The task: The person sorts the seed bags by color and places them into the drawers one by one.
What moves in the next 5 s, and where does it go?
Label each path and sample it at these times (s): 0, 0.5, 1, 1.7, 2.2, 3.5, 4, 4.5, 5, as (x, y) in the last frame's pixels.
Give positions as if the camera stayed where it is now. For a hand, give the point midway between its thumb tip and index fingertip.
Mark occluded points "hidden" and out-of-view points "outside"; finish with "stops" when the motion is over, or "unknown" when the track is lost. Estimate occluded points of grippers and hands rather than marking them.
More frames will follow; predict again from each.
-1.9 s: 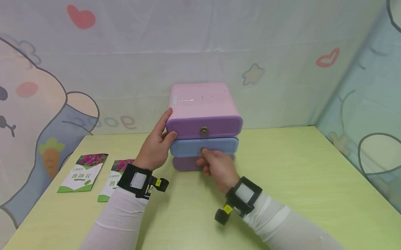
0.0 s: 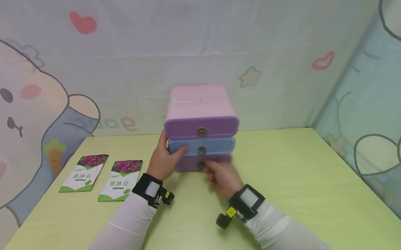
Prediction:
purple plastic drawer: (200, 163) (201, 163) (201, 163) (201, 162) (201, 162) (203, 170) (204, 174) (205, 176) (205, 179)
right hand: (210, 161) (207, 164) (205, 164) (205, 164) (205, 166) (207, 177) (208, 184) (209, 188) (210, 194)

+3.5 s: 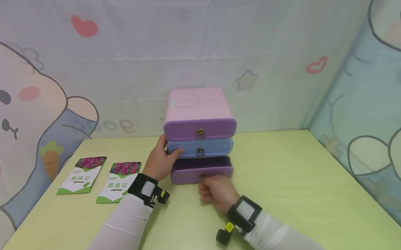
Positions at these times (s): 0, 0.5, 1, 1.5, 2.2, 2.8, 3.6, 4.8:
purple plastic drawer: (202, 171) (202, 175) (203, 177) (204, 180) (204, 183) stops
left hand: (185, 138) (184, 139) (184, 139) (183, 139) (183, 139) (183, 139) (165, 143) (133, 175)
right hand: (205, 178) (206, 185) (207, 189) (208, 195) (209, 201) (208, 205) stops

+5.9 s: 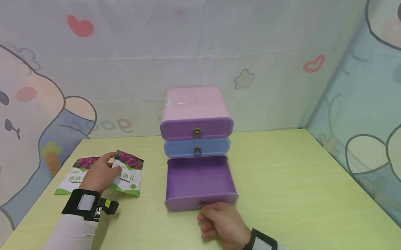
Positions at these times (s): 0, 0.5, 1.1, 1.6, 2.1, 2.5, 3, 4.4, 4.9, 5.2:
green and white flower seed bag: (126, 174) (137, 167) (149, 176) (162, 180) (174, 181) (180, 182) (184, 182) (193, 175) stops
left hand: (132, 158) (142, 157) (153, 161) (166, 165) (176, 166) (182, 167) (186, 168) (191, 165) stops

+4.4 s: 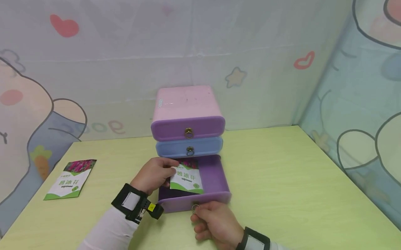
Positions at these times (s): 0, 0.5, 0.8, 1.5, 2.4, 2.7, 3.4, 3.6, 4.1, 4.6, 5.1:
left hand: (185, 165) (186, 166) (186, 166) (186, 165) (184, 163) (183, 162) (178, 160) (171, 157) (140, 152) (110, 157) (95, 165)

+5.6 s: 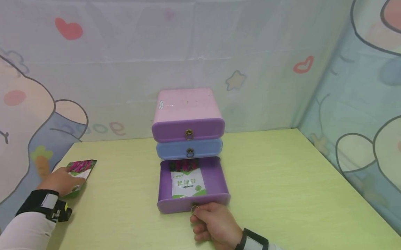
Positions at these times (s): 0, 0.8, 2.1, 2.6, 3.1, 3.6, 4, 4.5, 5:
green and white flower seed bag: (76, 176) (76, 177) (79, 179) (85, 174) (96, 167) (104, 165) (113, 166) (119, 169) (127, 174)
left hand: (91, 172) (90, 177) (83, 175) (87, 167) (97, 160) (105, 160) (114, 160) (121, 161) (129, 162)

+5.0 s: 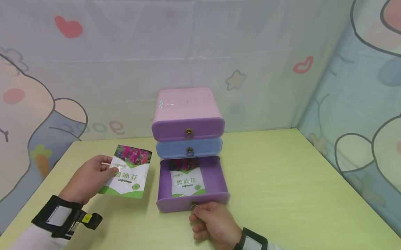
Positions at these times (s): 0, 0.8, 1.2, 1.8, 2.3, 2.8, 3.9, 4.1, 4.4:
green and white flower seed bag: (127, 172) (140, 180) (147, 184) (159, 186) (166, 185) (171, 185) (179, 179) stops
left hand: (128, 161) (141, 167) (148, 169) (162, 170) (168, 170) (172, 169) (178, 167) stops

